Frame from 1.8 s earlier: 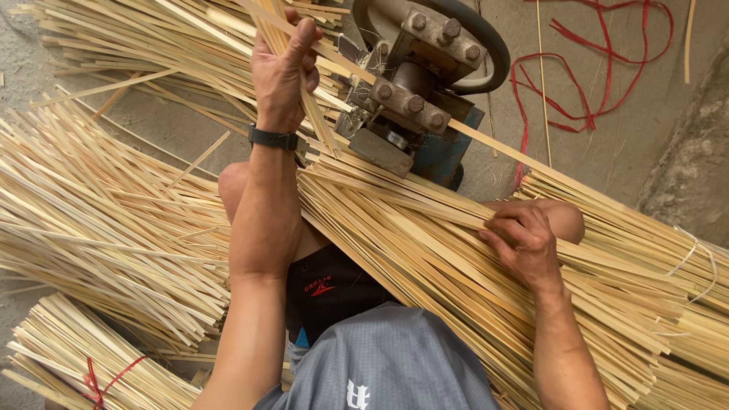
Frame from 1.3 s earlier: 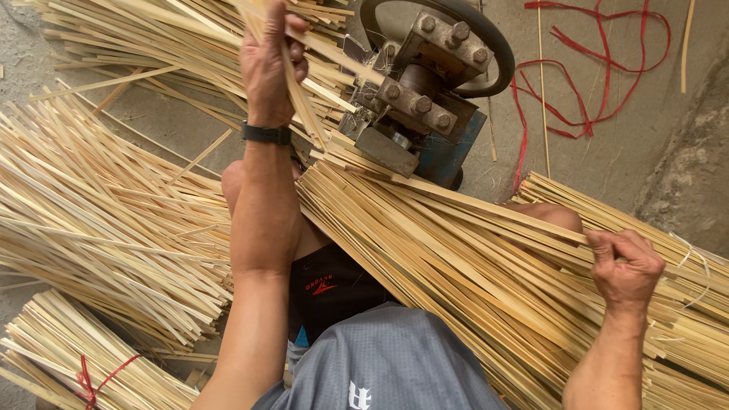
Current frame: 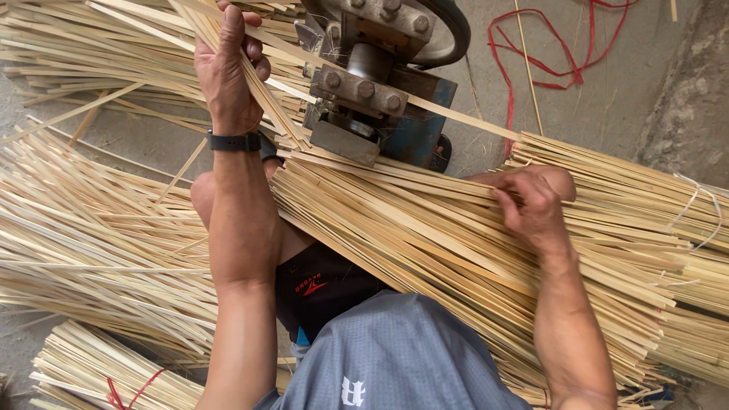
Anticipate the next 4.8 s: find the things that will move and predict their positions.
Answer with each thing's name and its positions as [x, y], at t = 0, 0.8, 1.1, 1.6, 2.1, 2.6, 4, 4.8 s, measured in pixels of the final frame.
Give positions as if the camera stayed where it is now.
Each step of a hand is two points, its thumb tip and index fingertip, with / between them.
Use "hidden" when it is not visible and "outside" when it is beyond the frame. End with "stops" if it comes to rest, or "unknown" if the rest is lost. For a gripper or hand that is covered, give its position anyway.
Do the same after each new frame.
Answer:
bunch of thin bamboo strips: [231, 51] [165, 72] [229, 59] [144, 41] [98, 89] [195, 42] outside [197, 31]
flat bamboo strip: [467, 190] [414, 112] [329, 71] hidden hidden hidden hidden hidden
flat bamboo strip: hidden hidden hidden hidden hidden hidden [495, 104] [278, 34]
left hand: [227, 15]/[229, 9] [187, 65]/[193, 64] [222, 53]/[246, 47] outside [152, 103]/[99, 84] [244, 153]/[195, 124] [78, 137]/outside [236, 27]/[233, 27]
right hand: [497, 190]/[504, 182] [495, 158]/[505, 135] [508, 156]/[516, 145] [478, 185]/[478, 177] [269, 165]/[237, 153] [229, 75]/[223, 75] [567, 124]/[577, 127] [457, 100]/[473, 64]

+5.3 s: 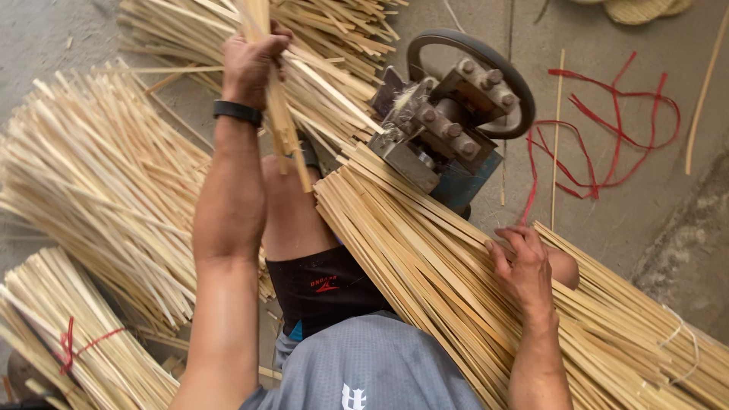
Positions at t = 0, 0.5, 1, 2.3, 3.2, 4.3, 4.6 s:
bunch of thin bamboo strips: [262, 51] [96, 156] [88, 202] hidden hidden hidden hidden
flat bamboo strip: hidden hidden hidden hidden [489, 243] [550, 249] [503, 227]
left hand: [282, 40]/[276, 27] [133, 173]/[120, 166] [144, 222]/[118, 229] [327, 43]/[325, 59] outside [359, 72]/[363, 64] [382, 95]/[383, 84]
right hand: [491, 244]/[498, 231] [484, 243]/[492, 234] [484, 246]/[493, 239] [485, 248]/[498, 241] [485, 256]/[496, 248] [598, 302]/[613, 297] [566, 289]/[579, 283]

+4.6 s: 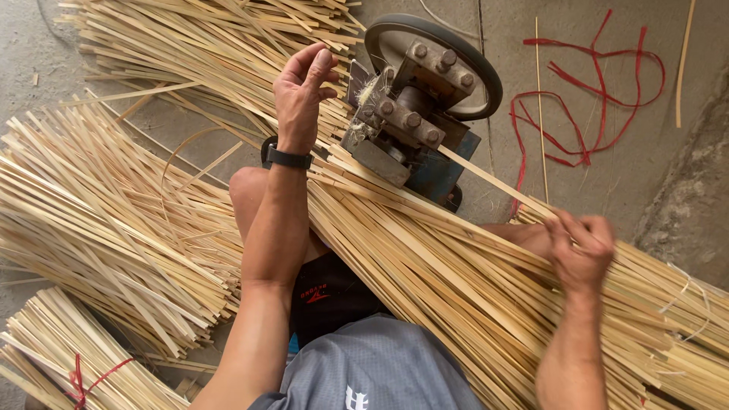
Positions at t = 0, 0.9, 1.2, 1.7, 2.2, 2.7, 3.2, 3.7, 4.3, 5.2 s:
bunch of thin bamboo strips: hidden hidden [283, 71] [297, 67] [297, 79] [289, 70] [299, 77] [260, 72] [307, 76] [287, 78]
flat bamboo strip: [478, 172] [302, 62] hidden hidden hidden hidden hidden hidden hidden hidden
flat bamboo strip: hidden [547, 251] [531, 215] [436, 145] [307, 52] hidden hidden hidden hidden hidden
flat bamboo strip: hidden hidden hidden [484, 234] [500, 242] [506, 200] [368, 97] hidden hidden hidden
flat bamboo strip: hidden hidden hidden hidden hidden hidden hidden [561, 237] [453, 152] hidden
flat bamboo strip: hidden hidden hidden hidden hidden hidden hidden hidden [471, 245] [511, 206]
left hand: [324, 56]/[326, 47] [285, 43]/[301, 40] [260, 43]/[282, 33] [304, 38]/[312, 43] [287, 39]/[308, 41] [264, 38]/[294, 36] [290, 43]/[309, 44] [244, 44]/[270, 41] [312, 49]/[323, 57] [272, 46]/[293, 44]
right hand: [546, 220]/[558, 212] [573, 253]/[576, 258] [578, 240]/[582, 242] [490, 227]/[501, 224] [548, 262]/[552, 256] [543, 226]/[547, 224] [484, 238]/[487, 239] [578, 246]/[583, 244] [474, 253]/[483, 238] [540, 237]/[554, 227]

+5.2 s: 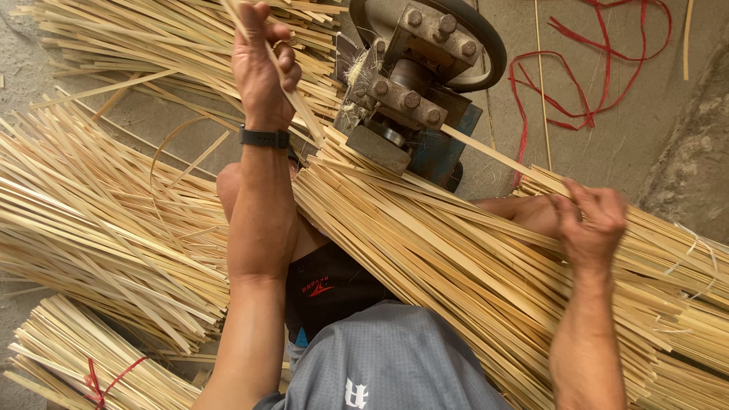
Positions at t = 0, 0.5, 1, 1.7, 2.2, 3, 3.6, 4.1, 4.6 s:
bunch of thin bamboo strips: [268, 51] [288, 55] [270, 56] [281, 51] [274, 50] [290, 46] [258, 50] [281, 48] [255, 43]
flat bamboo strip: [518, 167] [441, 125] [281, 41] hidden hidden hidden hidden hidden hidden
flat bamboo strip: hidden [485, 213] [570, 211] [459, 127] [276, 35] hidden hidden hidden hidden
flat bamboo strip: hidden hidden hidden hidden [590, 220] [362, 73] hidden hidden hidden
flat bamboo strip: hidden hidden hidden hidden hidden hidden [525, 178] [371, 77] hidden
left hand: [245, 16]/[270, 11] [289, 20]/[299, 23] [248, 15]/[274, 11] [290, 30]/[294, 24] [263, 19]/[282, 20] [296, 20]/[301, 19] [236, 11]/[258, 10] [285, 24]/[291, 17] [246, 15]/[266, 9]
right hand: [551, 197]/[565, 185] [496, 218]/[500, 213] [584, 224]/[589, 220] [490, 210]/[496, 198] [597, 223]/[591, 227] [507, 213]/[508, 215] [569, 199]/[570, 195] [506, 222]/[507, 215] [559, 198]/[570, 195]

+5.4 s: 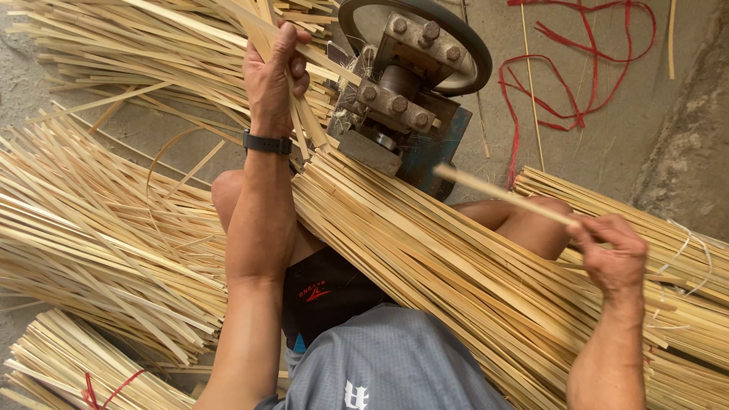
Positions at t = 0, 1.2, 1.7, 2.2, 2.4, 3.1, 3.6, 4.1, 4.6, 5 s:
bunch of thin bamboo strips: [276, 57] [280, 55] [231, 52] [273, 58] [281, 55] [233, 49] [253, 52] [243, 49] [245, 48] [269, 49]
flat bamboo strip: [569, 222] [280, 40] hidden hidden hidden hidden hidden hidden hidden hidden
flat bamboo strip: hidden hidden [557, 230] [504, 153] [444, 124] [262, 48] hidden hidden hidden hidden
flat bamboo strip: hidden hidden hidden hidden hidden [525, 180] [443, 124] [258, 43] hidden hidden
flat bamboo strip: hidden hidden hidden hidden hidden hidden hidden [536, 227] [505, 169] [349, 83]
left hand: [283, 29]/[288, 30] [283, 25]/[290, 34] [220, 30]/[237, 29] [292, 41]/[289, 30] [294, 31]/[299, 22] [215, 22]/[230, 12] [239, 29]/[247, 13] [236, 21]/[247, 9] [268, 38]/[252, 15] [291, 36]/[277, 12]
right hand: [567, 226]/[571, 218] [502, 236]/[503, 232] [593, 234]/[602, 243] [517, 199]/[528, 187] [475, 230]/[480, 224] [545, 197]/[554, 188] [478, 236]/[480, 228] [549, 232]/[552, 227] [551, 192]/[558, 188] [480, 234]/[480, 230]

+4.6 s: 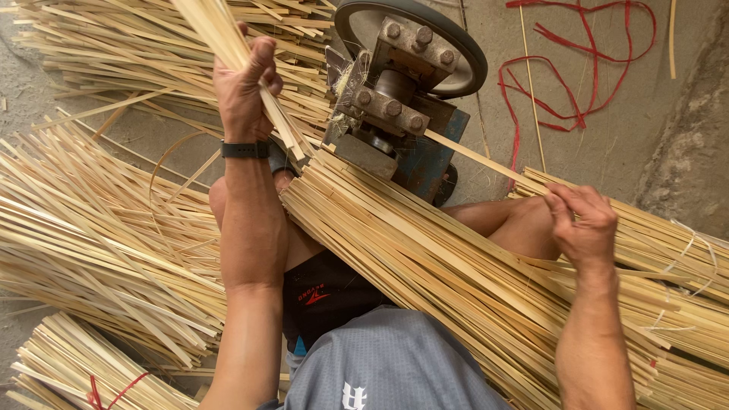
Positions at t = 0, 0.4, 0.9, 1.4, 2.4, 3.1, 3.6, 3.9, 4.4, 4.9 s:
bunch of thin bamboo strips: [239, 57] [263, 57] [238, 57] [254, 62] [206, 37] [250, 30] [230, 35] [228, 55] [257, 60] [243, 65]
flat bamboo strip: [501, 170] [342, 88] [252, 54] hidden hidden hidden hidden hidden hidden hidden
flat bamboo strip: hidden hidden [561, 194] [431, 128] hidden hidden hidden hidden hidden hidden
flat bamboo strip: hidden hidden hidden hidden [544, 212] [329, 86] [203, 18] hidden hidden hidden
flat bamboo strip: hidden hidden hidden hidden hidden hidden [567, 205] [508, 171] [350, 90] hidden
flat bamboo strip: hidden hidden hidden hidden hidden hidden [521, 227] [521, 227] [504, 221] [552, 197]
left hand: [261, 47]/[245, 25] [283, 43]/[269, 21] [225, 31]/[235, 15] [269, 46]/[262, 36] [204, 22]/[220, 41] [288, 41]/[276, 26] [248, 26]/[250, 18] [240, 36]/[242, 28] [277, 45]/[273, 30] [240, 34]/[249, 34]
right hand: [548, 192]/[555, 187] [478, 235]/[478, 231] [589, 205]/[596, 209] [486, 224]/[491, 214] [595, 230]/[610, 232] [477, 223]/[479, 217] [598, 227]/[600, 221] [551, 201]/[553, 192] [506, 224]/[507, 214] [593, 215]/[596, 215]

